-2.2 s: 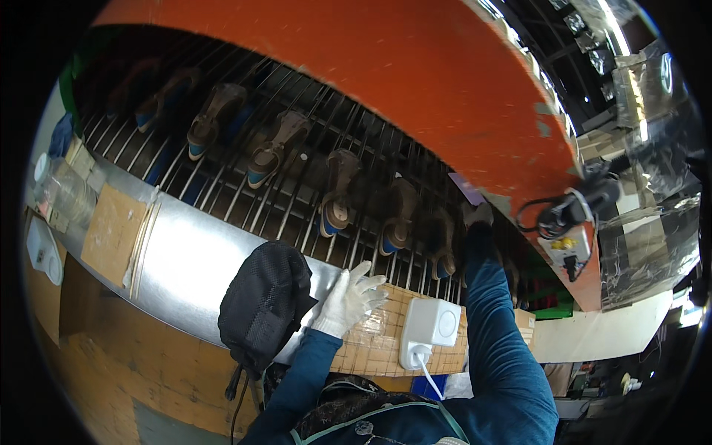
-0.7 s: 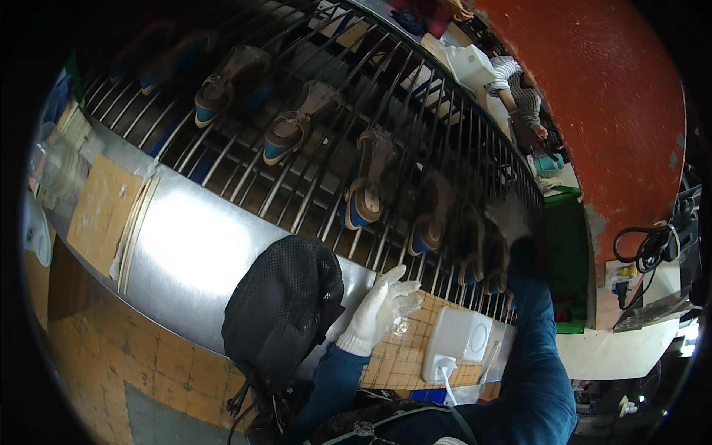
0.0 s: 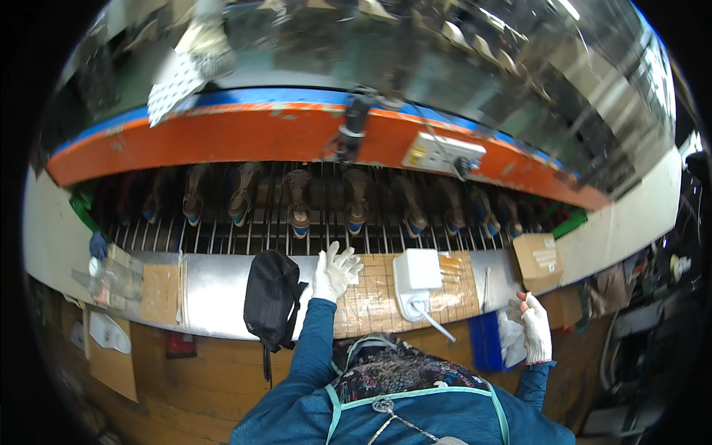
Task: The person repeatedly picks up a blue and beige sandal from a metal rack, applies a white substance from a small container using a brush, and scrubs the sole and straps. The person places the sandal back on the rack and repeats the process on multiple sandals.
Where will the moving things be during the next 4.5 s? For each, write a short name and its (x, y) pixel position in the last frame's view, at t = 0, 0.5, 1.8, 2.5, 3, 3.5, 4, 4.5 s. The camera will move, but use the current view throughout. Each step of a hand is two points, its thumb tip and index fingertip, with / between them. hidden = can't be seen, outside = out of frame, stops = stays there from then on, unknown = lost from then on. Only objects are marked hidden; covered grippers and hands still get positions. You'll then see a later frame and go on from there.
blue and beige wedge sandal: (356, 200) (356, 200) (352, 222) (355, 294) (269, 242) (276, 257) (328, 285) (394, 276)
white toothbrush with dark bristles: (435, 323) (435, 323) hidden (421, 312) (419, 309) (419, 310) (421, 319) (453, 298)
left hand: (320, 251)/(337, 244) (326, 246)/(338, 246) (340, 255)/(352, 261) (340, 309)/(349, 271) (301, 280)/(260, 222) (314, 276)/(289, 241) (320, 267)/(319, 236) (358, 245)/(373, 216)
right hand: (521, 302)/(516, 295) (419, 390)/(416, 390) (353, 210)/(364, 204) (422, 324)/(431, 316) (428, 320)/(429, 314) (427, 322)/(428, 319) (425, 330)/(420, 333) (466, 313)/(478, 302)

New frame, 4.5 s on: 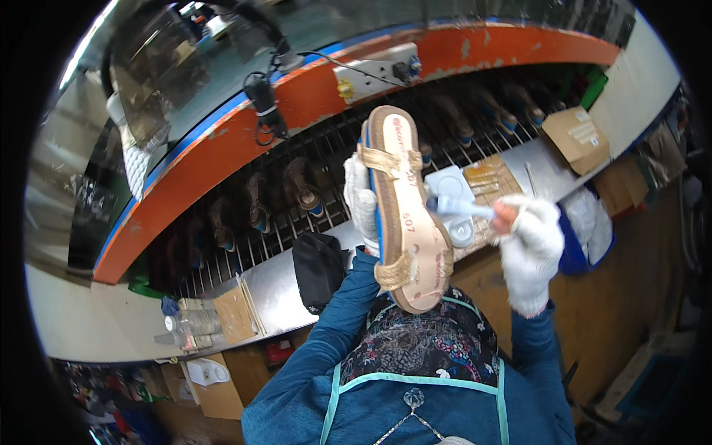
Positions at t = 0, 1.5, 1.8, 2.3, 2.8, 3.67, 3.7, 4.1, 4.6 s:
blue and beige wedge sandal: (405, 209) (395, 207) (394, 211) (388, 212) (392, 210) (387, 220) (387, 219) (383, 212) (382, 208)
white toothbrush with dark bristles: (465, 209) (432, 202) (429, 190) (420, 200) (428, 241) (433, 253) (430, 254) (415, 230) (418, 236)
left hand: (353, 194)/(362, 161) (385, 214)/(364, 175) (379, 219)/(355, 176) (371, 217)/(349, 175) (377, 198)/(358, 175) (381, 203)/(355, 186) (380, 203)/(354, 185) (373, 195)/(344, 177) (366, 194)/(348, 173)
right hand: (491, 221)/(495, 203) (457, 222)/(459, 206) (465, 210)/(464, 189) (445, 213)/(444, 196) (448, 244)/(450, 229) (448, 263)/(449, 254) (447, 263)/(448, 254) (435, 245)/(436, 233) (438, 247)/(438, 235)

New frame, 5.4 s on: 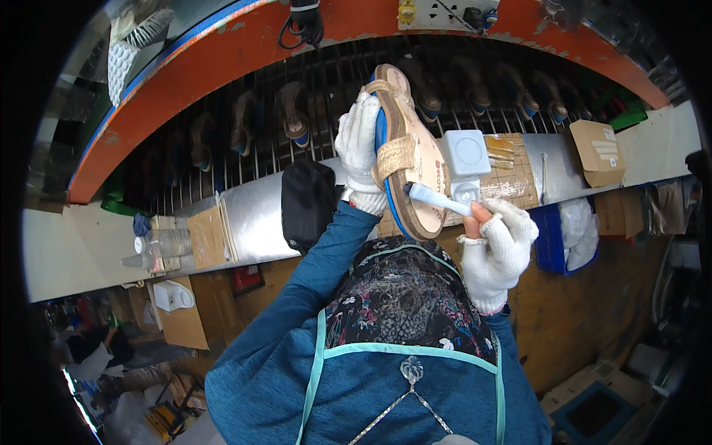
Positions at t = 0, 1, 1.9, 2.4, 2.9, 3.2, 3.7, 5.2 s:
blue and beige wedge sandal: (405, 154) (393, 153) (391, 163) (386, 165) (378, 161) (358, 177) (330, 183) (418, 176)
white toothbrush with dark bristles: (441, 200) (433, 212) (402, 228) (411, 234) (487, 221) (482, 211) (473, 206) (460, 138)
left hand: (393, 127)/(377, 100) (353, 123)/(371, 95) (376, 144)/(397, 118) (396, 152)/(405, 121) (386, 171)/(402, 140) (319, 156)/(347, 142) (317, 173)/(336, 165) (410, 139)/(422, 151)
right hand: (461, 226)/(472, 208) (465, 232)/(470, 212) (439, 241)/(440, 223) (445, 234)/(451, 218) (489, 236)/(494, 228) (493, 231)/(495, 229) (486, 220)/(487, 218) (480, 156)/(486, 142)

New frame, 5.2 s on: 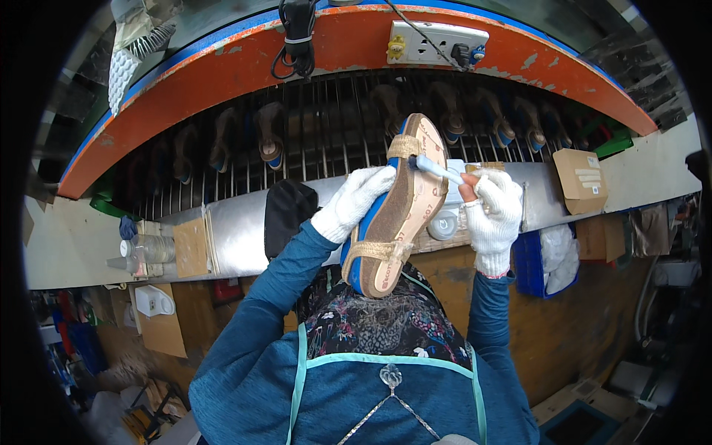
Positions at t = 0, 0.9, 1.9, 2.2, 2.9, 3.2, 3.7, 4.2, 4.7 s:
blue and beige wedge sandal: (398, 206) (396, 197) (358, 182) (359, 180) (376, 177) (382, 182) (380, 189) (372, 201) (318, 142)
white toothbrush with dark bristles: (441, 171) (421, 220) (401, 239) (394, 237) (399, 236) (404, 235) (386, 263) (411, 171) (416, 204)
left hand: (392, 170)/(404, 181) (370, 147)/(391, 150) (329, 143)/(351, 143) (330, 143)/(351, 143) (350, 127)/(380, 130) (358, 130)/(389, 136) (357, 140)/(399, 146) (353, 161)/(380, 166) (305, 140)/(327, 140)
right hand: (459, 189)/(465, 176) (443, 236)/(449, 224) (423, 254)/(429, 248) (423, 247)/(429, 242) (428, 251)/(431, 240) (427, 251)/(432, 242) (413, 266)/(419, 256) (439, 190)/(440, 188) (427, 221)/(427, 220)

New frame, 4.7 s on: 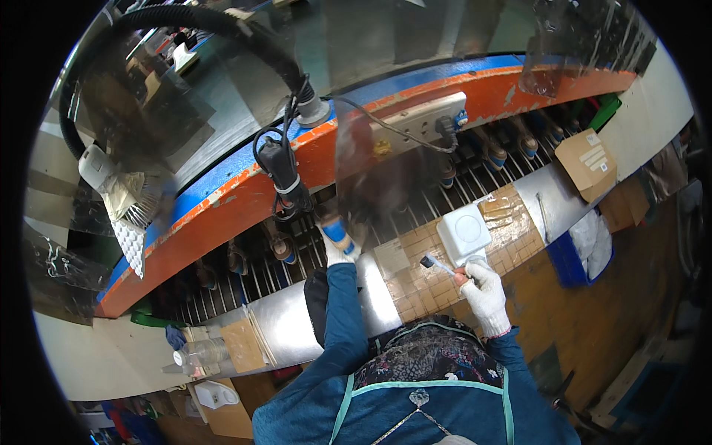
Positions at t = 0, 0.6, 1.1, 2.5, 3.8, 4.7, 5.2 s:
blue and beige wedge sandal: (334, 228) (327, 227) (316, 214) stops
white toothbrush with dark bristles: (441, 266) (437, 240) (412, 174) (399, 154) (439, 239) (431, 282) (437, 282)
blue and beige wedge sandal: (383, 185) (383, 185) (383, 185) (380, 197) (408, 281) (385, 289) (382, 292)
left hand: (321, 224)/(341, 218) (331, 233)/(340, 223) (366, 232)/(376, 225) (378, 234)/(385, 216) (415, 262)/(425, 246) (382, 275)/(401, 273) (374, 275)/(397, 275)
right hand: (455, 279)/(455, 276) (449, 252)/(445, 257) (413, 192)/(425, 187) (398, 173)/(405, 169) (444, 275)/(451, 258) (438, 286)/(430, 288) (440, 282)/(430, 286)

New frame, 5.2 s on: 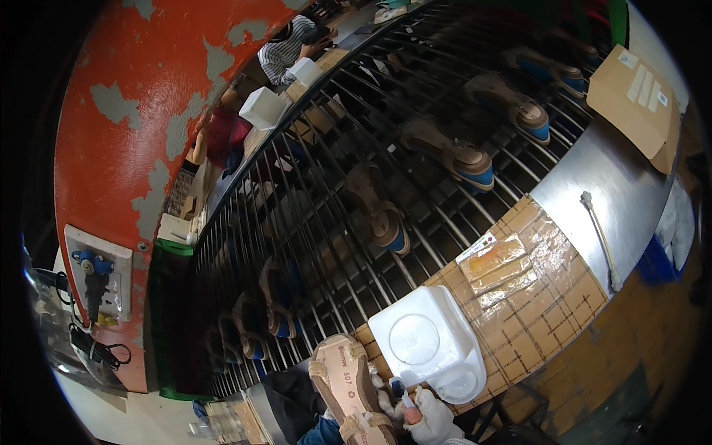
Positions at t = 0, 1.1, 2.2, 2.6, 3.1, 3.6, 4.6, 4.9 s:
white toothbrush with dark bristles: (404, 396) (428, 381) (412, 393) (409, 395) (417, 394) (428, 399) (427, 410) (426, 407)
blue and beige wedge sandal: (349, 395) (364, 391) hidden hidden hidden hidden hidden hidden
left hand: (335, 375)/(366, 375) (342, 366)/(382, 370) unknown
right hand: (406, 398)/(395, 400) (426, 400)/(417, 391) (413, 400)/(406, 402) (411, 403)/(403, 406) (414, 403)/(408, 403) (421, 406)/(415, 403) (413, 413)/(410, 413) (413, 410)/(408, 412)

